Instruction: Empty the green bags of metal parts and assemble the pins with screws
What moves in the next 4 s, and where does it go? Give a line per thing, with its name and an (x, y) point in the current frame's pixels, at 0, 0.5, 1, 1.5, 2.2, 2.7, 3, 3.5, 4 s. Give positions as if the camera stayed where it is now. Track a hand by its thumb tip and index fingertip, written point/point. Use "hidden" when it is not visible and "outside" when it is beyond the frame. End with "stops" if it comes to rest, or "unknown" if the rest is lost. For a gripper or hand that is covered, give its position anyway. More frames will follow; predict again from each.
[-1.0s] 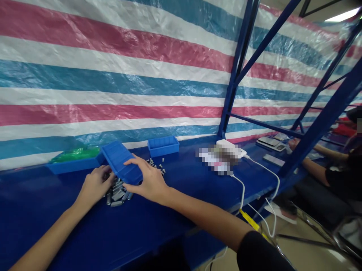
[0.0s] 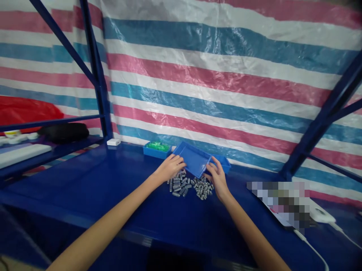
blue plastic bin: (192, 159) (186, 151) (186, 156) (184, 159) stops
blue plastic bin: (157, 151) (157, 151) (157, 151) (157, 151) (154, 151) (152, 152) (147, 155) (143, 160) (140, 159)
bunch of green plastic bags: (157, 146) (157, 146) (157, 146) (157, 146) (155, 145) (153, 147) (147, 150) (138, 155) (136, 153)
left hand: (183, 167)/(186, 167) (184, 156)/(188, 156) (183, 160)/(188, 159) (180, 157)/(182, 153) (166, 153)/(165, 149) (163, 156)/(161, 155) (158, 164)/(154, 160) (152, 159)/(150, 160) (149, 158)/(146, 160)
right hand: (208, 165)/(211, 156) (219, 163)/(216, 161) (213, 175)/(208, 172) (223, 168)/(224, 158) (217, 172)/(217, 162) (215, 172)/(218, 160) (215, 172)/(218, 161) (213, 172)/(215, 164) (209, 170)/(210, 162)

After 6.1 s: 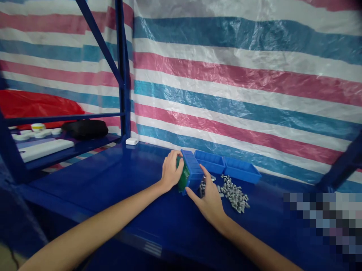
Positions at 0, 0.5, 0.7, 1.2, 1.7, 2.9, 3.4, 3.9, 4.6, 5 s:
blue plastic bin: (191, 171) (194, 170) (192, 171) (190, 168) (206, 153) (183, 153) (179, 152) stops
bunch of green plastic bags: (183, 176) (187, 179) (185, 179) (176, 185) (181, 182) stops
left hand: (181, 158)/(183, 159) (187, 165)/(186, 170) (183, 160)/(182, 168) (176, 159)/(174, 168) (165, 152)/(165, 159) (184, 153)/(186, 157) (208, 160)/(202, 157) (199, 160)/(199, 159) (215, 171)/(216, 162) (222, 174)/(223, 167)
right hand: (189, 189)/(199, 166) (190, 189)/(197, 170) (189, 191)/(194, 172) (190, 191)/(188, 177) (204, 182)/(204, 170) (251, 167)/(246, 165) (243, 172)/(241, 170) (240, 174)/(238, 168) (230, 183)/(231, 174) (232, 182)/(229, 182)

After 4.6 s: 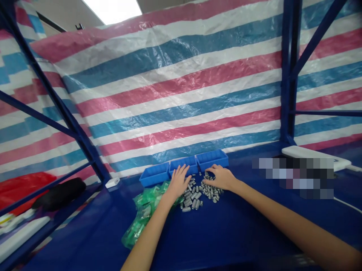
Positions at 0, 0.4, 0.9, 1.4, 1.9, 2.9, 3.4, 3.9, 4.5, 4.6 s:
left hand: (189, 176)/(189, 167) (194, 177)/(194, 169) (204, 181)/(205, 179) (198, 171)/(198, 174) (200, 174)/(200, 173) (212, 184)/(211, 184) (222, 198)/(219, 193) (217, 193)/(215, 192) (217, 191)/(217, 190) (216, 190)/(216, 187)
right hand: (204, 181)/(205, 171) (206, 178)/(206, 179) (205, 175)/(204, 175) (200, 171)/(198, 169) (202, 170)/(199, 165) (212, 161)/(208, 161) (215, 157)/(213, 154) (220, 189)/(215, 176) (216, 186)/(212, 181) (214, 183)/(212, 180)

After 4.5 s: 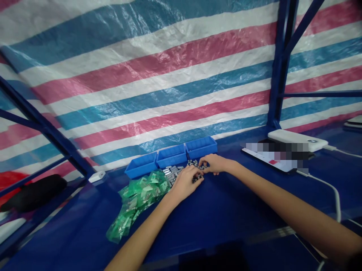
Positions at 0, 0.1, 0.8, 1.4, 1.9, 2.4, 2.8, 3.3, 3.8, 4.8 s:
left hand: (204, 179)/(203, 177) (203, 178)/(203, 175) (197, 173)/(196, 170) (188, 162)/(188, 163) (187, 161)/(188, 160) (203, 176)/(200, 174) (203, 180)/(202, 178) (202, 179)/(201, 178) (200, 175)/(200, 174) (188, 161)/(189, 163)
right hand: (203, 174)/(200, 168) (201, 171)/(199, 168) (195, 164)/(196, 164) (189, 161)/(187, 158) (189, 162)/(185, 157) (199, 148)/(199, 151) (202, 166)/(200, 162) (206, 174)/(202, 168) (201, 169)/(199, 167) (191, 163)/(190, 160)

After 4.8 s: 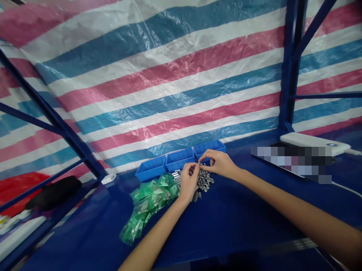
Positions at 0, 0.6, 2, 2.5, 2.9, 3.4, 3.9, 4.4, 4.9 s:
right hand: (201, 166)/(200, 163) (200, 167)/(199, 165) (214, 175)/(212, 169) (210, 172)/(209, 170) (212, 159)/(209, 150) (213, 161)/(210, 152) (212, 169)/(213, 169) (204, 162)/(201, 158) (202, 163)/(198, 157)

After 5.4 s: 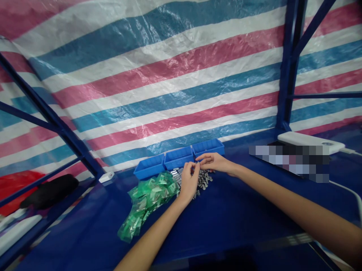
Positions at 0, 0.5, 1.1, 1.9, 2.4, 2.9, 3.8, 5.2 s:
left hand: (198, 164)/(200, 170) (196, 163)/(199, 172) (196, 164)/(201, 168) (197, 164)/(201, 168) (212, 179)/(211, 178) (211, 181)/(210, 180) (200, 165)/(202, 162) (198, 163)/(202, 162)
right hand: (199, 167)/(195, 161) (199, 165)/(196, 161) (201, 157)/(199, 160) (207, 159)/(203, 156) (213, 173)/(209, 169) (212, 172)/(208, 168) (201, 163)/(196, 159) (200, 164)/(198, 168)

